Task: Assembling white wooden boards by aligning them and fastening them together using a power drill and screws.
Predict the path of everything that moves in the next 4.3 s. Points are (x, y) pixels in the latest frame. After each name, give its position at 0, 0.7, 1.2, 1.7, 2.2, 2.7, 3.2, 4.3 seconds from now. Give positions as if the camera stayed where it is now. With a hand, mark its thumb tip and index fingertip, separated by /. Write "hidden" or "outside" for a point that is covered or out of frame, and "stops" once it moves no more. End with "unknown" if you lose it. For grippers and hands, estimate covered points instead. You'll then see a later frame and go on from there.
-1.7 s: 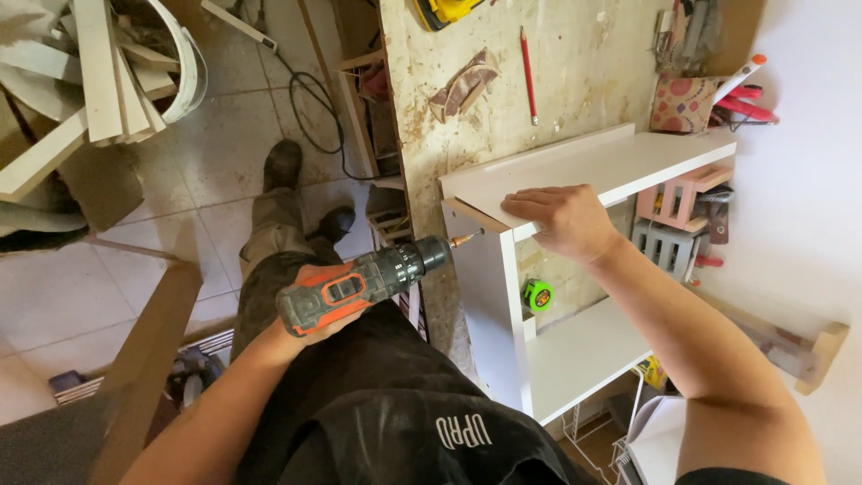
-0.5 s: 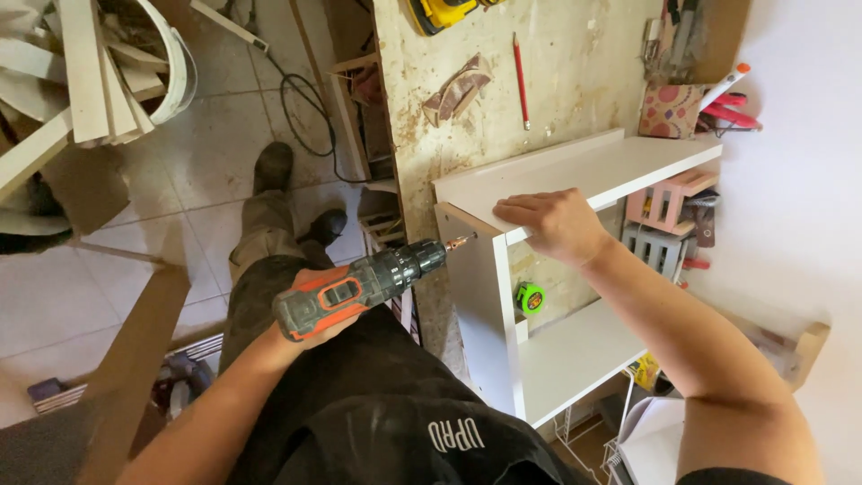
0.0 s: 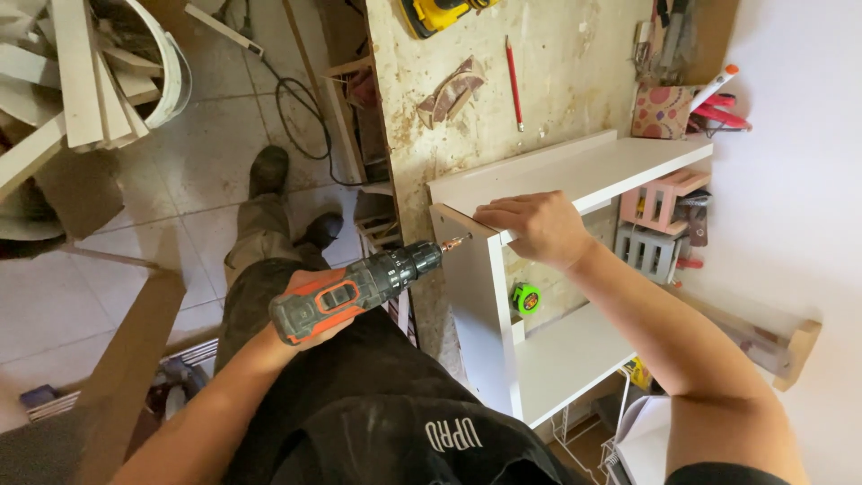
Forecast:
left hand: (361, 291)/(367, 305) (354, 280)/(364, 301) (346, 283)/(358, 302) (341, 292)/(354, 301) (350, 298)/(351, 310) (352, 302)/(339, 314) (357, 305)/(352, 303) (354, 295)/(357, 291)
right hand: (517, 220)/(478, 219) (513, 220)/(475, 220) (516, 220)/(472, 224) (513, 222)/(470, 225) (489, 256)/(475, 234) (490, 256)/(476, 233) (491, 260)/(476, 235) (506, 267)/(486, 217)

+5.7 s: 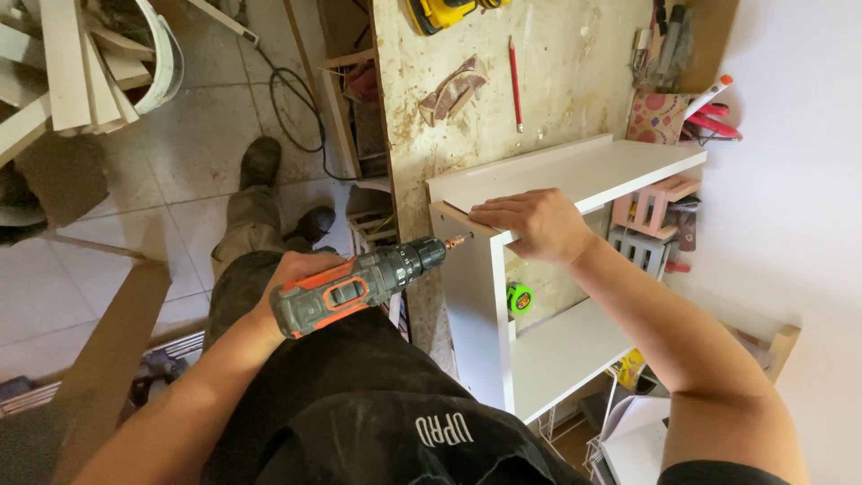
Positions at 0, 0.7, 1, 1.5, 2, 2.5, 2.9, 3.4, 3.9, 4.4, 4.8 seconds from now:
orange and grey cordless drill: (350, 287) (348, 284) (348, 284) (347, 283) (349, 284) (351, 285) (354, 284) (360, 281) stops
left hand: (361, 285)/(363, 281) (359, 273)/(368, 278) (362, 271)/(368, 278) (364, 268)/(369, 275) (369, 271)/(374, 276) (368, 265)/(372, 271) (374, 261)/(377, 266) (377, 251)/(380, 255) (372, 240)/(375, 245) (368, 230)/(372, 236) (366, 228)/(370, 234)
right hand: (495, 228)/(473, 217) (499, 226)/(476, 218) (500, 227)/(475, 219) (496, 226)/(476, 218) (498, 225)/(476, 218) (496, 223)/(473, 213) (499, 222)/(475, 214) (507, 223)/(474, 212) (510, 221)/(490, 208) stops

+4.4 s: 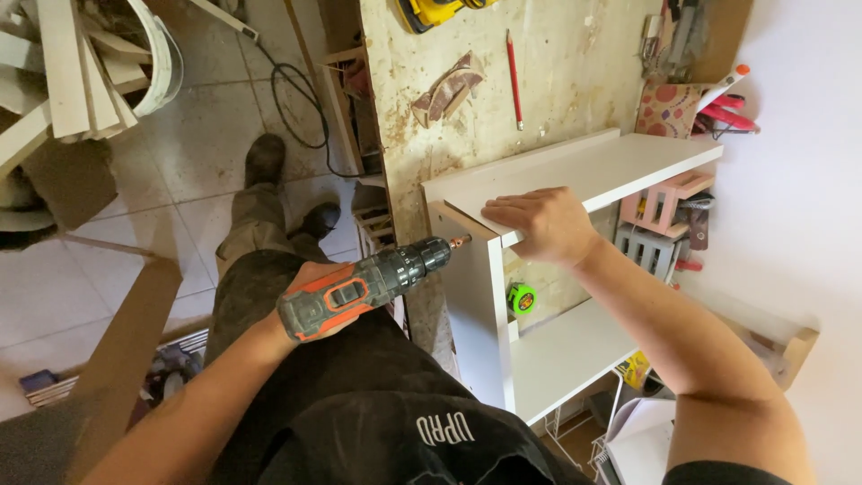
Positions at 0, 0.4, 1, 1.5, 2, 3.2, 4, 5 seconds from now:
orange and grey cordless drill: (354, 288) (353, 288) (357, 287) (358, 281) (357, 283) (539, 176) (657, 47) (638, 51)
yellow cordless drill: (436, 12) (436, 12) (436, 12) (436, 12) (436, 12) (436, 12) (436, 12) (469, 6)
left hand: (360, 243)/(364, 249) (358, 241)/(363, 247) (364, 241)/(370, 249) (363, 235)/(370, 245) (358, 233)/(367, 244) (542, 177)/(537, 185) (377, 84)/(381, 44) outside
right hand: (508, 230)/(485, 213) (505, 228)/(483, 215) (506, 227)/(484, 215) (509, 224)/(483, 214) (477, 271)/(469, 229) (653, 250)/(639, 188) (722, 11)/(701, 24) outside

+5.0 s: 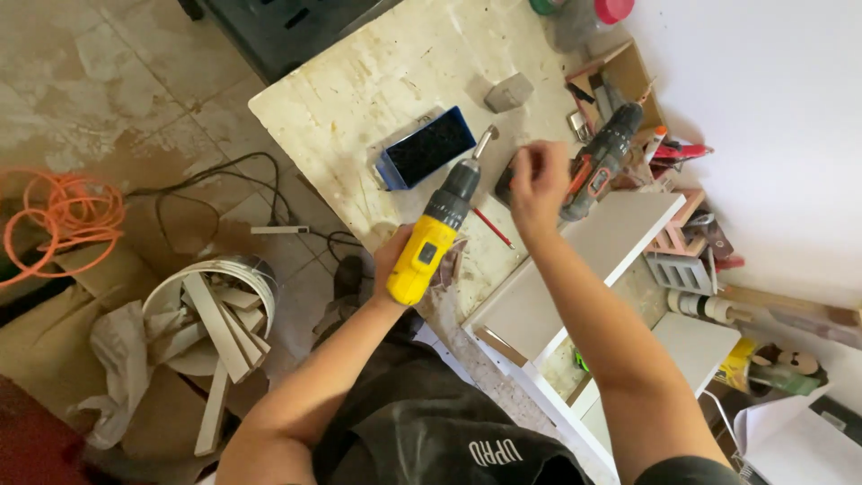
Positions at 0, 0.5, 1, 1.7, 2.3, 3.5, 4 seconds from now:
yellow cordless drill: (434, 236) (340, 299) (383, 381) outside outside outside (421, 433)
small black screw: hidden hidden (525, 317) (588, 465) (523, 424) (496, 394) (502, 359)
left hand: (407, 231)/(406, 238) (328, 299)/(325, 309) (405, 394)/(398, 376) outside outside outside (432, 453)/(416, 428)
right hand: (520, 153)/(522, 150) (437, 144)/(438, 142) (531, 312)/(522, 302) (588, 461)/(585, 455) (522, 422)/(517, 416) (494, 394)/(491, 383) (497, 364)/(489, 365)

